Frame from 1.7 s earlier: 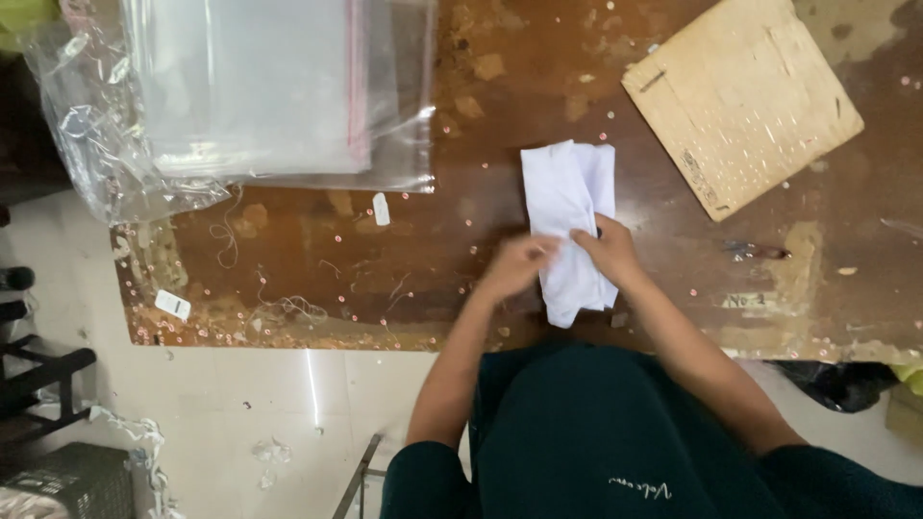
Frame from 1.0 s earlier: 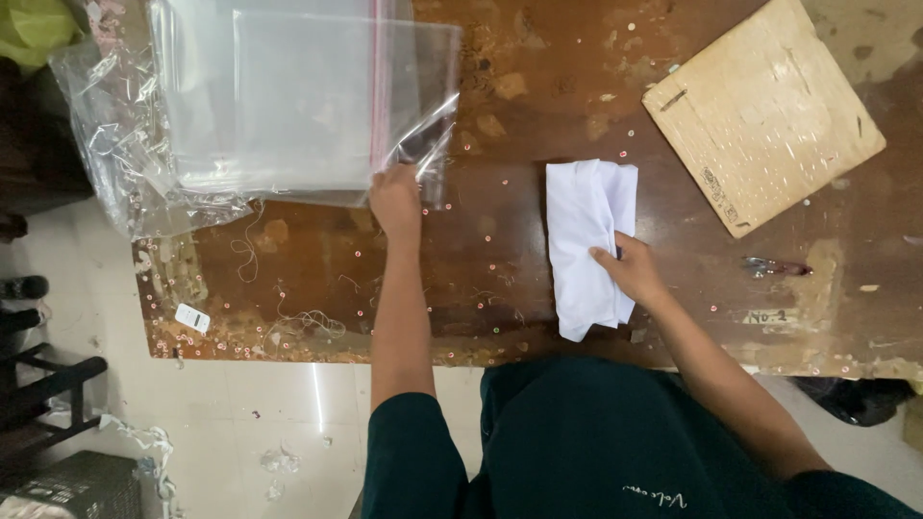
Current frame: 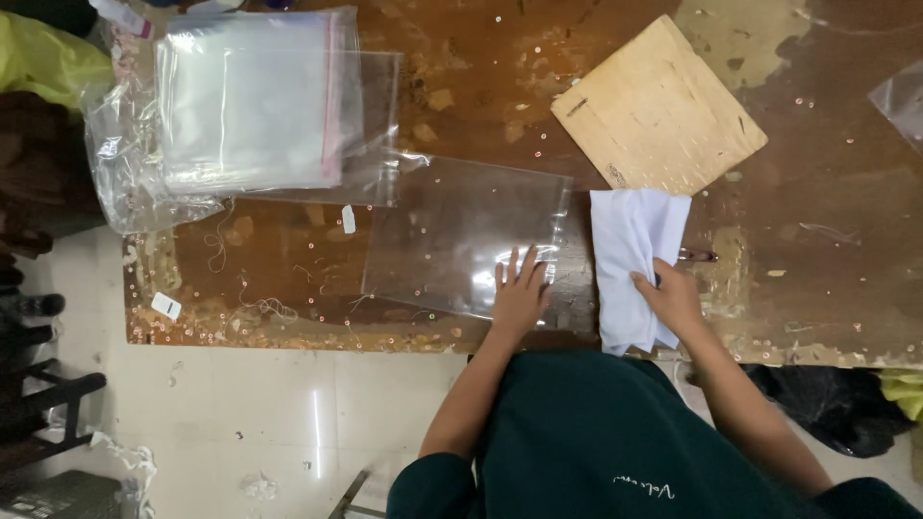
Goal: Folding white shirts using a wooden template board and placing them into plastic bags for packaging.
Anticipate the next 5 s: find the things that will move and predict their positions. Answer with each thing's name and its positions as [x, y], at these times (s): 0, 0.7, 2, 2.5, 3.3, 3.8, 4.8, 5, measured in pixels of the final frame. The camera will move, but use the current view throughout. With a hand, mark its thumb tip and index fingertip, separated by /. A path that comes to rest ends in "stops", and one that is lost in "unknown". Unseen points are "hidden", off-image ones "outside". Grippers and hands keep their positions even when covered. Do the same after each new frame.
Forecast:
folded white shirt: [637, 267] [586, 300] [539, 211] [542, 224] [523, 194] [505, 177] [547, 187] [546, 192]
clear plastic bag: [469, 238] [512, 198] [532, 206] [544, 217] [531, 196] [510, 193] [551, 198] [550, 202]
left hand: [550, 285]/[542, 265] [546, 253]/[566, 251] [583, 300]/[588, 270] [511, 258]/[487, 232] [541, 294]/[521, 260] [513, 211]/[505, 194] [516, 307]/[509, 299] [516, 313]/[510, 300]
right hand: [637, 274]/[643, 280] [591, 308]/[578, 295] [528, 264]/[520, 240] [572, 260]/[609, 224] [522, 272]/[523, 237] [556, 249]/[567, 227] [529, 315]/[526, 308] [521, 318]/[522, 316]

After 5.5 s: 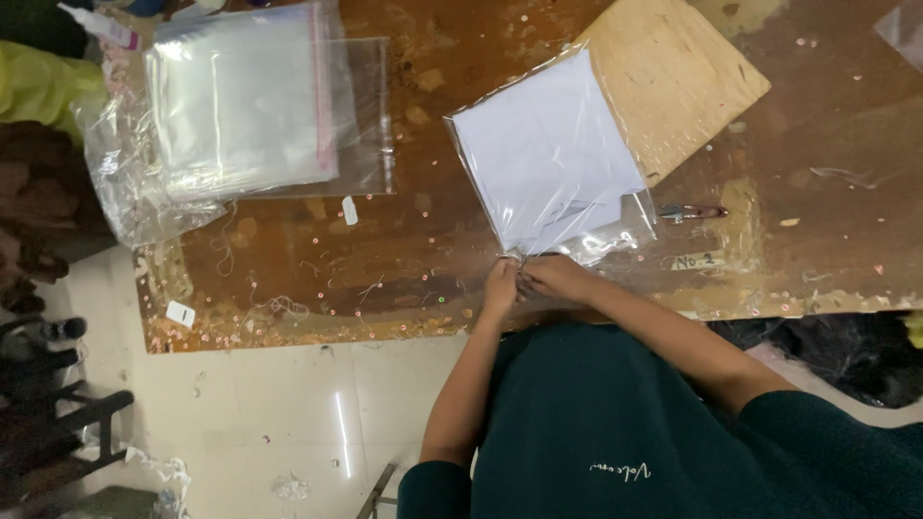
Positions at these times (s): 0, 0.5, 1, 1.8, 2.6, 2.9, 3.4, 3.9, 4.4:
left hand: [512, 263]/[519, 265] [541, 254]/[547, 262] [504, 246]/[511, 255] [499, 255]/[504, 256] [507, 253]/[514, 256] [495, 252]/[506, 256] [474, 254]/[485, 260] [481, 269]/[490, 259] [482, 260]/[478, 259]
right hand: [534, 286]/[537, 283] [557, 288]/[564, 284] [559, 275]/[553, 269] [527, 288]/[533, 281] [514, 278]/[516, 271] [536, 274]/[538, 272] [906, 240]/[898, 243] [632, 244]/[618, 233] [629, 237]/[629, 237]

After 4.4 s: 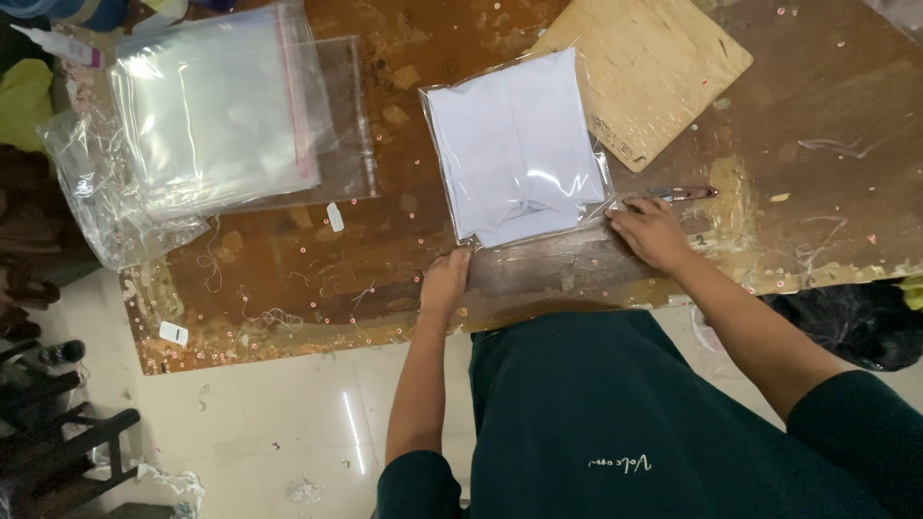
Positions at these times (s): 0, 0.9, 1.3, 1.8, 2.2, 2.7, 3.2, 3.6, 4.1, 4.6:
folded white shirt: [513, 147] [512, 152] [512, 155] [499, 123] [488, 137] outside hidden hidden hidden hidden
clear plastic bag: [515, 148] [513, 153] [514, 155] [500, 123] [488, 137] outside hidden hidden hidden hidden
left hand: [467, 259]/[463, 258] [539, 248]/[526, 214] [478, 256]/[466, 226] [580, 203]/[594, 184] [491, 217]/[488, 203] [424, 193]/[421, 181] [469, 225]/[457, 206] [434, 282]/[411, 265] [555, 385]/[576, 369] outside
right hand: [613, 225]/[613, 225] [531, 252]/[519, 215] [579, 243]/[589, 199] [522, 248]/[525, 227] [510, 247]/[515, 240] outside [535, 214]/[531, 201] [549, 284]/[544, 265] [565, 366]/[579, 344] outside

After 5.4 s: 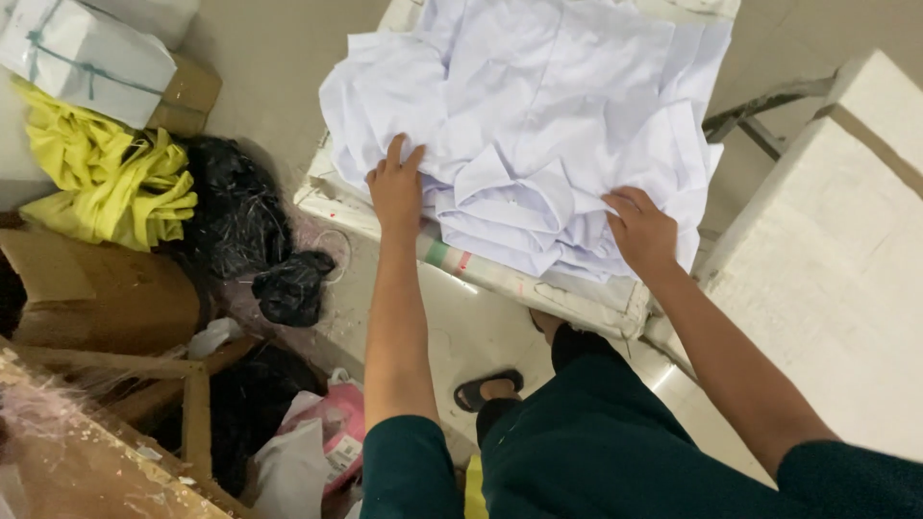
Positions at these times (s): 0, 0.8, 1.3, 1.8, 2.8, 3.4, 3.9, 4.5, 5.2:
white collared shirt: [526, 130] outside outside outside outside outside outside outside outside
small thread snips: outside outside outside outside outside outside outside outside [152, 510]
left hand: [410, 171]/[421, 149] outside outside outside outside outside outside outside outside
right hand: [610, 212]/[606, 199] [395, 384]/[380, 395] outside outside outside outside outside outside outside

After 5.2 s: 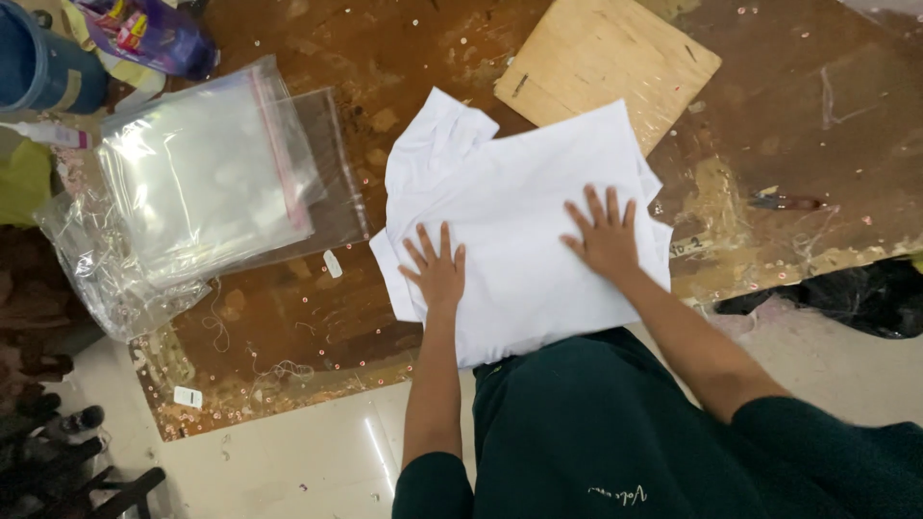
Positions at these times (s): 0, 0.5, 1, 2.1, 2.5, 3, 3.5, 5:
white collared shirt: [522, 228] [512, 195] [519, 178] [459, 267] stops
square wooden board: [607, 72] [607, 72] [607, 72] outside [481, 180] [475, 188] [526, 190] [521, 194]
small thread snips: [787, 202] [787, 202] [787, 202] [787, 202] [787, 202] [787, 202] [787, 202] [431, 276]
left hand: [461, 246]/[443, 225] [456, 247]/[440, 223] [454, 234]/[437, 209] [460, 301]/[430, 281] [423, 317]/[392, 301] [338, 340]/[311, 338] [365, 325]/[343, 312] [398, 289]/[401, 292]
right hand: [563, 237]/[567, 205] [593, 193]/[604, 163] [645, 170]/[656, 133] outside [541, 130]/[545, 124] [526, 165]/[540, 161] [587, 183]/[599, 184] [433, 275]/[437, 265]

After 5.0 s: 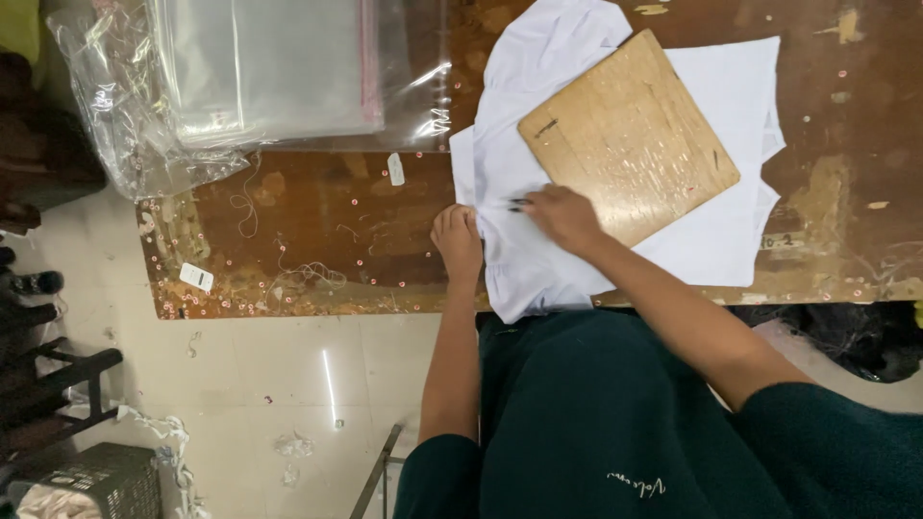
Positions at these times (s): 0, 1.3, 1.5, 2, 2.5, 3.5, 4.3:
small thread snips: [522, 206] [508, 208] [511, 216] [528, 205] [550, 209] [547, 219] [565, 197]
left hand: [470, 213]/[471, 218] [414, 238]/[405, 219] [452, 237]/[445, 224] [479, 223]/[478, 223] [527, 227]/[524, 229] [532, 223]/[529, 225] [498, 233]/[486, 210]
right hand: [527, 205]/[529, 196] [506, 215]/[516, 203] [509, 222]/[519, 210] [525, 213]/[533, 204] [547, 216]/[551, 205] [556, 221]/[563, 220] [566, 203]/[570, 200]

